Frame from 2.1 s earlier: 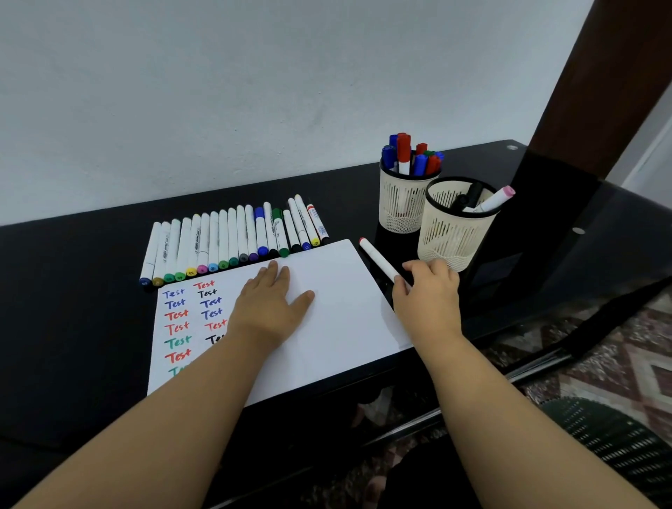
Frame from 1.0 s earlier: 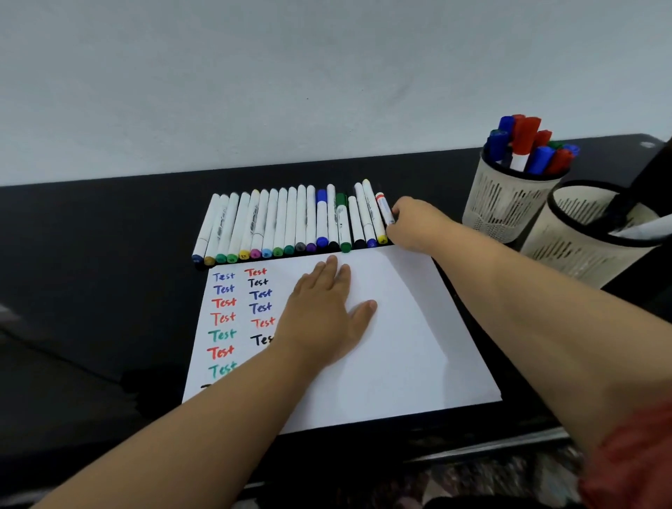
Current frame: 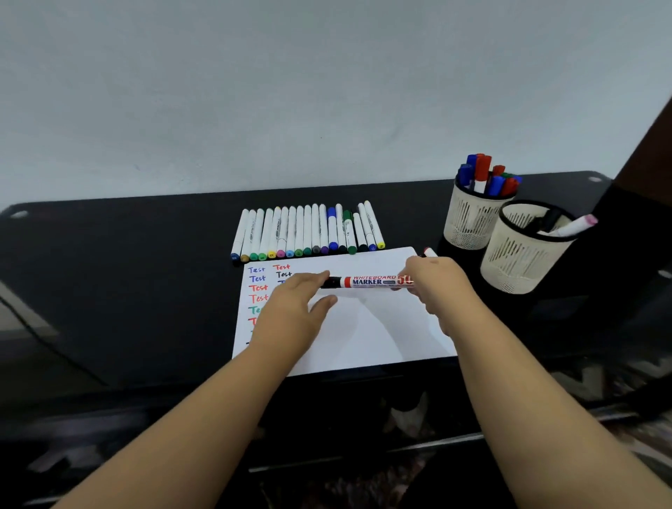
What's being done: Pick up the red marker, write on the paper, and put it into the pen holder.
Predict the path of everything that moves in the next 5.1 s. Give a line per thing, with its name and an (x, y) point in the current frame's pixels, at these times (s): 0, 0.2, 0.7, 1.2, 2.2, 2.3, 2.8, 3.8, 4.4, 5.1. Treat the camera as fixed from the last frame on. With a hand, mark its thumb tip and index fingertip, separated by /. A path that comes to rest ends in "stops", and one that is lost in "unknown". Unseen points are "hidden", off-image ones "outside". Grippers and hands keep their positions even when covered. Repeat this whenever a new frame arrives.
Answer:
whiteboard marker with black cap and red label: (368, 281) (346, 294) (306, 307) (315, 304) (352, 283) (347, 285) (339, 311) (334, 324) (341, 321) (349, 318)
left hand: (332, 289)/(325, 260) (306, 302)/(300, 276) (268, 320)/(271, 305) (281, 325)/(278, 303) (245, 334)/(249, 354) (233, 326)/(240, 338) (252, 318)/(256, 308) (259, 319)/(261, 311) stops
right hand: (411, 275)/(402, 290) (391, 287)/(373, 295) (348, 276)/(326, 287) (301, 287)/(303, 308) (341, 270)/(341, 284) (341, 270)/(342, 284) (309, 297)/(323, 317) (309, 314)/(325, 330) (315, 312)/(330, 328) (324, 311)/(337, 328)

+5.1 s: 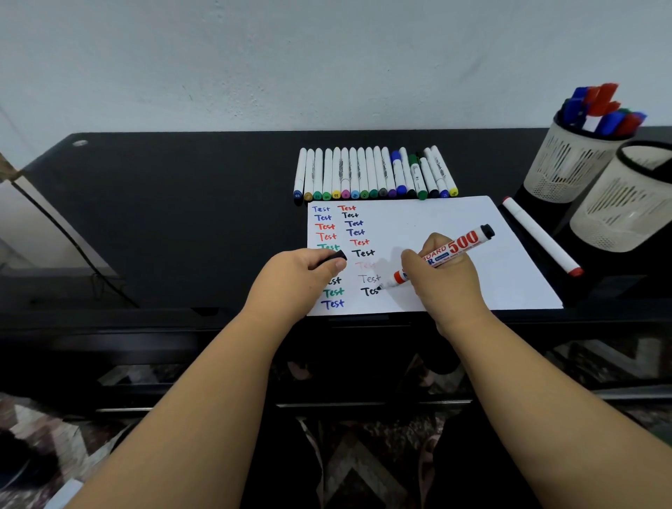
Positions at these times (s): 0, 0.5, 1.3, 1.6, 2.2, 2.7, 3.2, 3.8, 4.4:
whiteboard marker with black cap and red label: (441, 256) (441, 254) (437, 244) (420, 244) (416, 244) (421, 234) (428, 222) outside (668, 140)
left hand: (342, 254)/(339, 247) (343, 256)/(342, 250) (382, 267)/(383, 245) (373, 257)/(374, 243) (373, 256)/(379, 254) (375, 250)/(380, 242) (379, 229)/(379, 221) (493, 197)/(472, 186) (473, 223)/(450, 199)
right hand: (405, 250)/(424, 267) (407, 250)/(428, 265) (401, 229)/(427, 248) (410, 231)/(405, 242) (403, 237)/(421, 247) (409, 219)/(411, 235) (440, 232)/(437, 200) (656, 143)/(663, 127) (645, 147)/(653, 158)

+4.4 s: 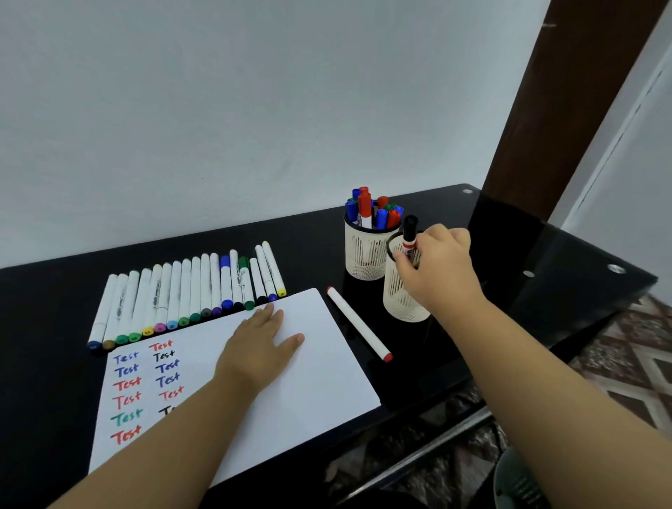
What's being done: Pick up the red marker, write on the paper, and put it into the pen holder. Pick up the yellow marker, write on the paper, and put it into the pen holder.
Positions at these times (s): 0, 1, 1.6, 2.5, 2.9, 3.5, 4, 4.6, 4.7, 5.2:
whiteboard marker with black cap and red label: (410, 239) (409, 250) (427, 249) hidden hidden hidden hidden hidden hidden hidden
white marker with yellow ends: (273, 269) (273, 269) (273, 269) (272, 267) (278, 254) (256, 335) (201, 373) (205, 391) stops
left hand: (297, 328)/(278, 302) (296, 328)/(277, 301) (262, 340)/(248, 311) (256, 340)/(244, 310) (255, 342)/(243, 311) (196, 334)/(195, 320) (123, 405)/(125, 394) (138, 444)/(141, 438) (138, 450)/(144, 447) (134, 452)/(140, 463)
right hand: (397, 247)/(409, 250) (394, 243)/(401, 218) (330, 266)/(335, 262) (284, 284)/(285, 287) (284, 274)/(289, 277) (304, 336)/(303, 345) (250, 355)/(244, 346) (162, 397)/(168, 404) (159, 394)/(167, 408) (156, 400)/(155, 425)

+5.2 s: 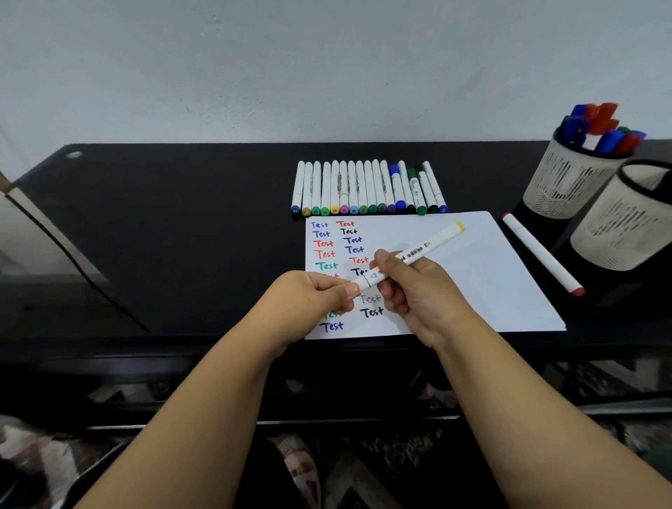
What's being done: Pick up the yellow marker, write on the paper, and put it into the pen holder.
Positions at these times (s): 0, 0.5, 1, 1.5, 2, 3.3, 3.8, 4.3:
white marker with yellow ends: (404, 257) (402, 256) (435, 245) (452, 279) (434, 286) (449, 283) (449, 282) (459, 277)
left hand: (357, 281)/(358, 292) (352, 281)/(355, 295) (333, 273)/(337, 297) (338, 271)/(339, 289) (342, 272)/(344, 287) (341, 273)/(343, 291) stops
right hand: (373, 250)/(373, 268) (369, 250)/(371, 265) (407, 232)/(403, 247) (401, 263)/(420, 285) (385, 276)/(414, 299) (399, 276)/(428, 296) (405, 276)/(433, 294) (411, 271)/(439, 288)

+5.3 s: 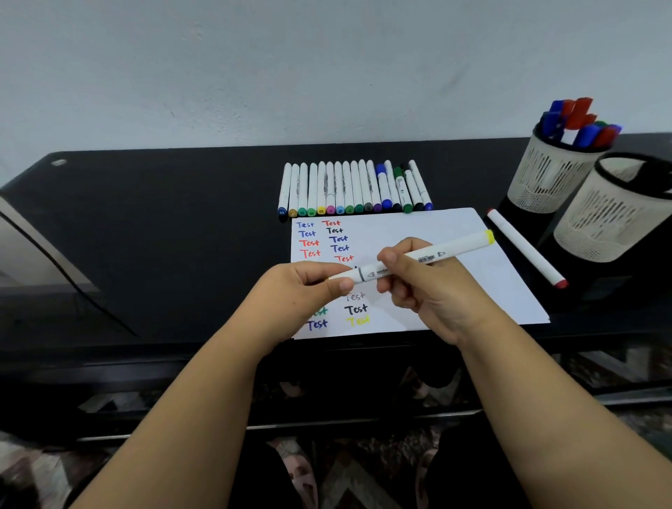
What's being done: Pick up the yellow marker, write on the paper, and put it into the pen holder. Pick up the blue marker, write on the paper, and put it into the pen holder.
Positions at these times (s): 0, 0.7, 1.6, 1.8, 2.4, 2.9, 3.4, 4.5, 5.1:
white marker with yellow ends: (418, 258) (400, 247) (423, 248) (469, 226) outside (660, 160) (637, 157) (655, 172) (655, 172)
left hand: (357, 279)/(361, 269) (355, 267)/(360, 264) (397, 261)/(400, 264) (425, 238)/(419, 229) (468, 244)/(442, 218) (463, 244)/(440, 217) (460, 244)/(438, 217) (410, 240)/(396, 212) (408, 235)/(397, 203)
right hand: (380, 254)/(384, 262) (380, 253)/(382, 255) (425, 251)/(410, 228) (475, 229)/(460, 208) (669, 159)/(656, 152) (634, 161)/(641, 188) (628, 153)/(631, 168) (502, 172)/(500, 173) (427, 187)/(425, 182)

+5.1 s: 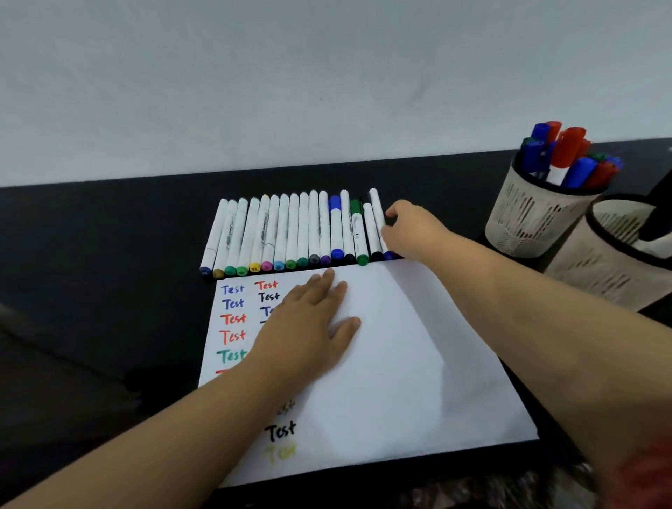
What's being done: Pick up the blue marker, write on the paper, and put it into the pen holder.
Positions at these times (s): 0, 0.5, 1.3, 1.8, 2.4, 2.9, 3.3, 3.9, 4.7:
white marker with blue ends: (380, 221) (392, 214) (372, 288) (340, 313) (268, 370) (315, 334) (316, 338) (376, 298) (373, 258)
left hand: (358, 305)/(345, 259) (356, 310)/(344, 265) (331, 348)/(334, 327) (286, 363)/(293, 341) (223, 342)/(232, 329) (253, 358)/(257, 339) (271, 370)/(269, 388) (233, 364)/(238, 389) (254, 310)/(259, 294)
right hand: (387, 229)/(387, 220) (398, 229)/(403, 235) (353, 319)/(340, 312) (327, 312)/(318, 322) (280, 368)/(270, 390) (317, 303)/(316, 325) (297, 310)/(295, 336) (348, 280)/(345, 302) (328, 242)/(336, 263)

